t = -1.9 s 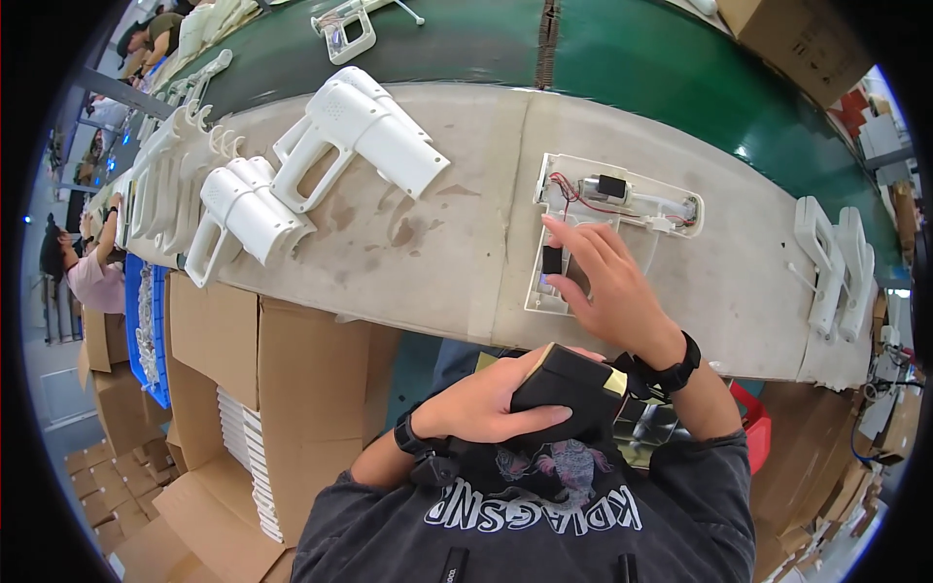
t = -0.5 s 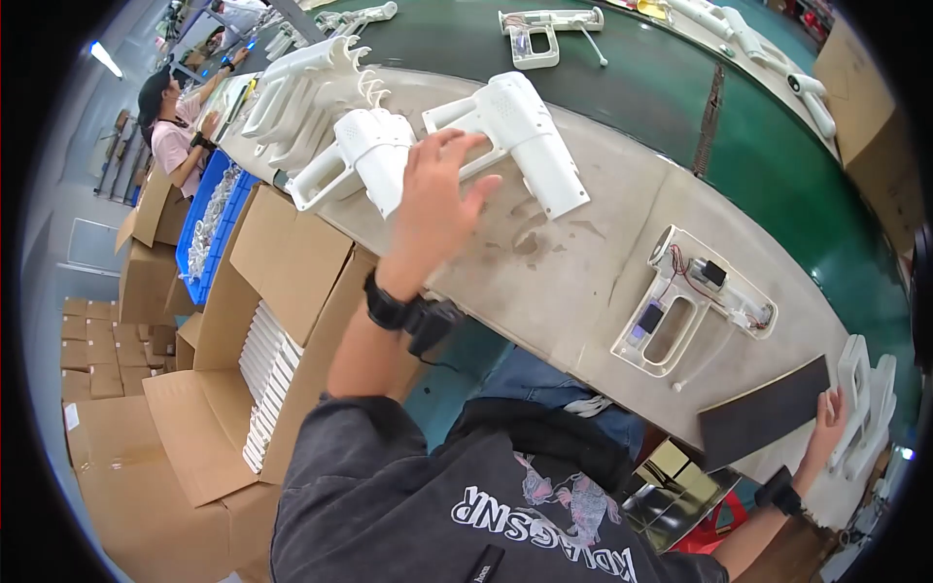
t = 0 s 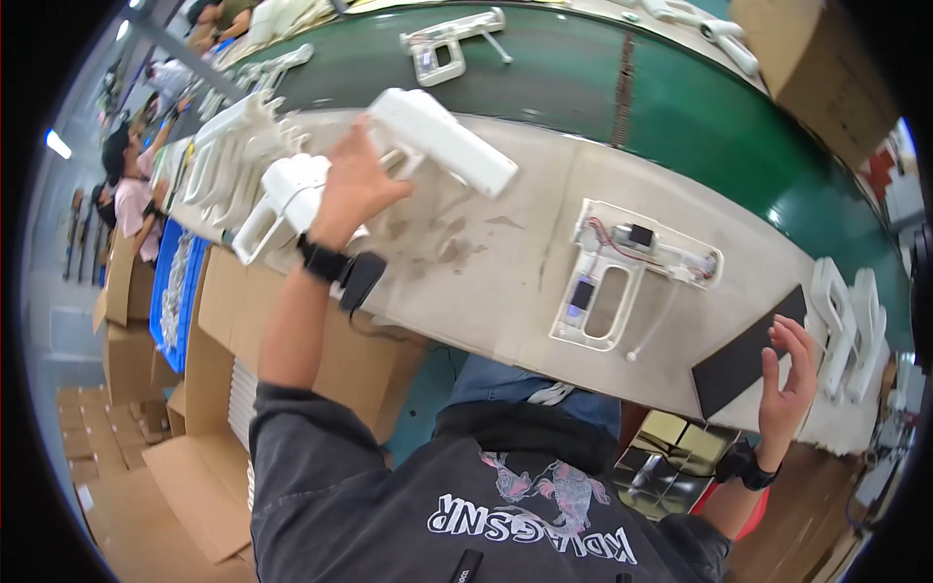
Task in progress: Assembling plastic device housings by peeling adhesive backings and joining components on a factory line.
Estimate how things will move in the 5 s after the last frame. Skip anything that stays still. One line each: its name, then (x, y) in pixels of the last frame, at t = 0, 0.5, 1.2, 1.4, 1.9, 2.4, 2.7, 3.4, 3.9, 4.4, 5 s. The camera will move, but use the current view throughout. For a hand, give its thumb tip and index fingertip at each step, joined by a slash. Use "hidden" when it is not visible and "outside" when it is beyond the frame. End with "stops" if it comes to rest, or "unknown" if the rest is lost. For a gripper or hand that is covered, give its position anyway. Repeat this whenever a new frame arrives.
white housing base with motor and wires: (627, 262) (627, 262) (627, 262) (638, 272) (633, 273) (634, 273) (639, 267) (637, 270) (610, 306) (738, 339) (851, 430)
white vented housing cover: (430, 143) (636, 217) (633, 253) (634, 252) (634, 253) (632, 250) (637, 247) (636, 251) (619, 281) (777, 345) (861, 435)
left hand: (399, 181)/(361, 114) (598, 284)/(533, 165) (596, 251)/(605, 189) (596, 253)/(600, 192) (597, 253)/(601, 195) (601, 252)/(606, 196) (607, 243)/(609, 187) (606, 247)/(610, 194) (588, 283)/(610, 202) (625, 254)/(649, 176) (595, 226)/(615, 190)
right hand: (769, 350)/(776, 327) (693, 293)/(724, 228) (686, 297)/(700, 235) (685, 301)/(702, 237) (687, 299)/(706, 235) (691, 298)/(707, 235) (693, 294)/(714, 231) (706, 268)/(704, 234) (672, 336)/(669, 287) (755, 420)/(761, 391) (848, 438)/(837, 436)

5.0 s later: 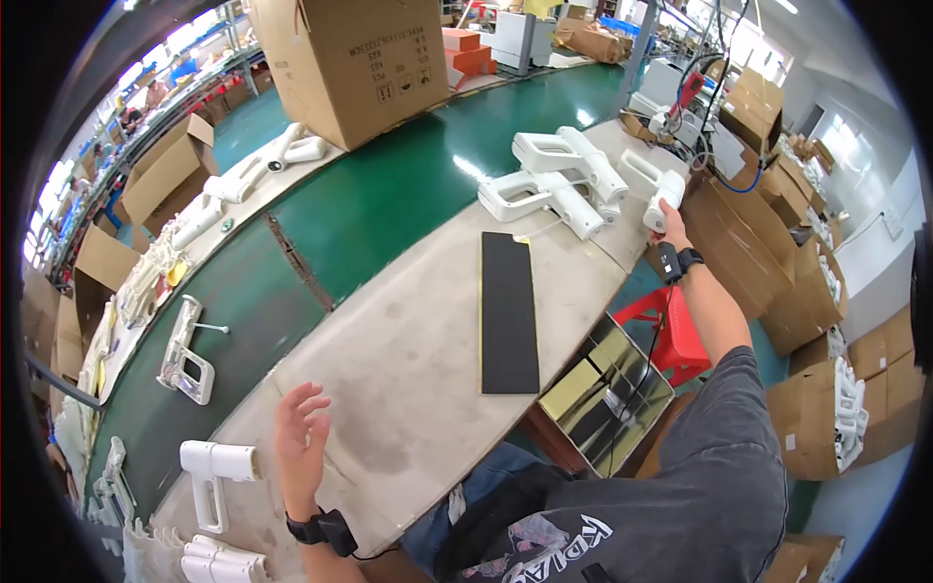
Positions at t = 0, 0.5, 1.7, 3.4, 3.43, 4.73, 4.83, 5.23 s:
black adhesive foam sheet: (509, 313) (509, 313) (509, 313) (394, 462) (397, 463) (401, 479) (400, 478) (419, 504)
white vented housing cover: (657, 185) (635, 198) stops
white housing base with motor and wires: (184, 353) (184, 353) (229, 348) (346, 408) stops
small black foam pad: hidden hidden hidden hidden hidden (334, 445) (335, 444) (359, 467)
left hand: (326, 416)/(309, 383) (320, 421)/(311, 400) (373, 464)/(392, 443) (354, 451)/(357, 418) (361, 455)/(363, 421) (377, 488)/(385, 450) (378, 482)/(385, 447) (407, 500)/(384, 503)
right hand: (661, 193)/(655, 205) (642, 196)/(639, 202) (278, 376)/(266, 365) (400, 465)/(362, 425) (390, 442)/(356, 405) (352, 392)/(330, 377) (355, 426)/(328, 410) (379, 468)/(364, 460)

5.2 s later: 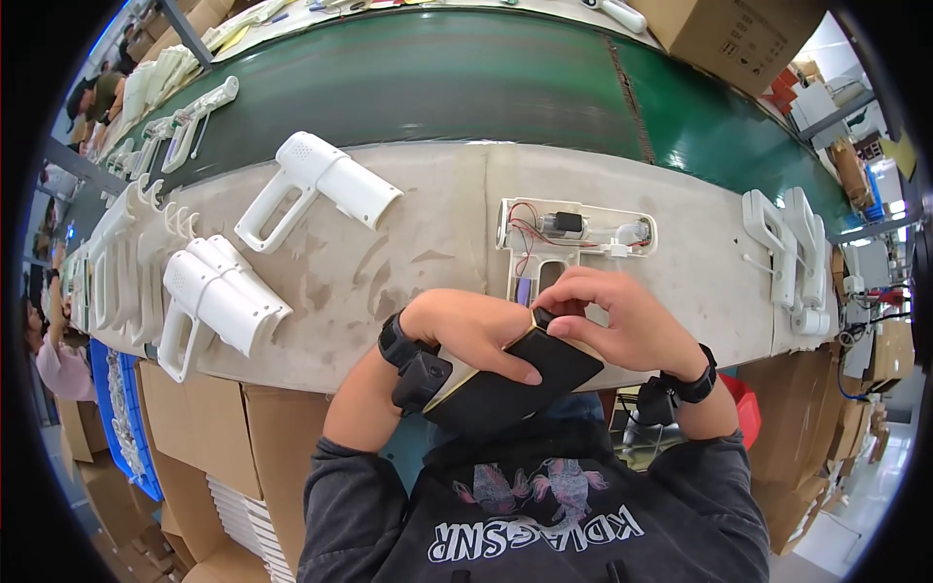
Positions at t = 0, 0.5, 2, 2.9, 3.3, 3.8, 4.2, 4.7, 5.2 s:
black adhesive foam sheet: (513, 382) (433, 327) (415, 290) (683, 279) stops
white vented housing cover: (321, 181) (321, 181) (321, 181) (307, 184) (316, 175) (504, 143) (561, 228) (559, 239) (567, 228)
small black foam pad: (544, 315) (537, 301) (521, 304) (523, 298) (523, 298) (523, 298) hidden hidden hidden
left hand: (539, 379)/(496, 359) (401, 336)/(442, 300) (365, 248)/(404, 223) (373, 201)/(344, 162) (323, 205)/(263, 183) (486, 203)/(381, 148) (523, 238)/(511, 157) (536, 250)/(536, 198) (523, 246)/(543, 194)
right hand: (554, 330)/(544, 309) (560, 302)/(534, 288) (529, 318)/(514, 294) (709, 268)/(731, 249) (697, 270)/(702, 248) (622, 225)/(633, 160) (639, 240)/(638, 179) (628, 255)/(622, 200) (626, 239)/(616, 204)

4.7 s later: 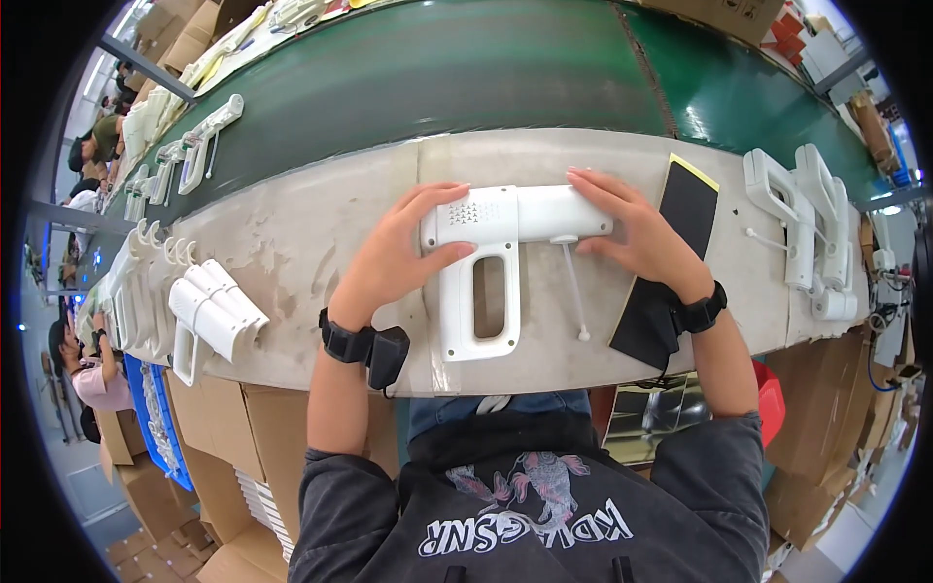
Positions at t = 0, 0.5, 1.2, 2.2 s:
white housing base with motor and wires: (507, 245) (520, 233) (722, 232) (846, 312)
white vented housing cover: (499, 230) (517, 218) (750, 229) (854, 311)
left hand: (468, 247)/(464, 191) (464, 242)/(485, 182) (432, 204)/(428, 139) (438, 210)/(446, 193)
right hand: (588, 239)/(572, 178) (582, 221)/(577, 181) (773, 324)/(769, 277) (856, 300)/(846, 311)

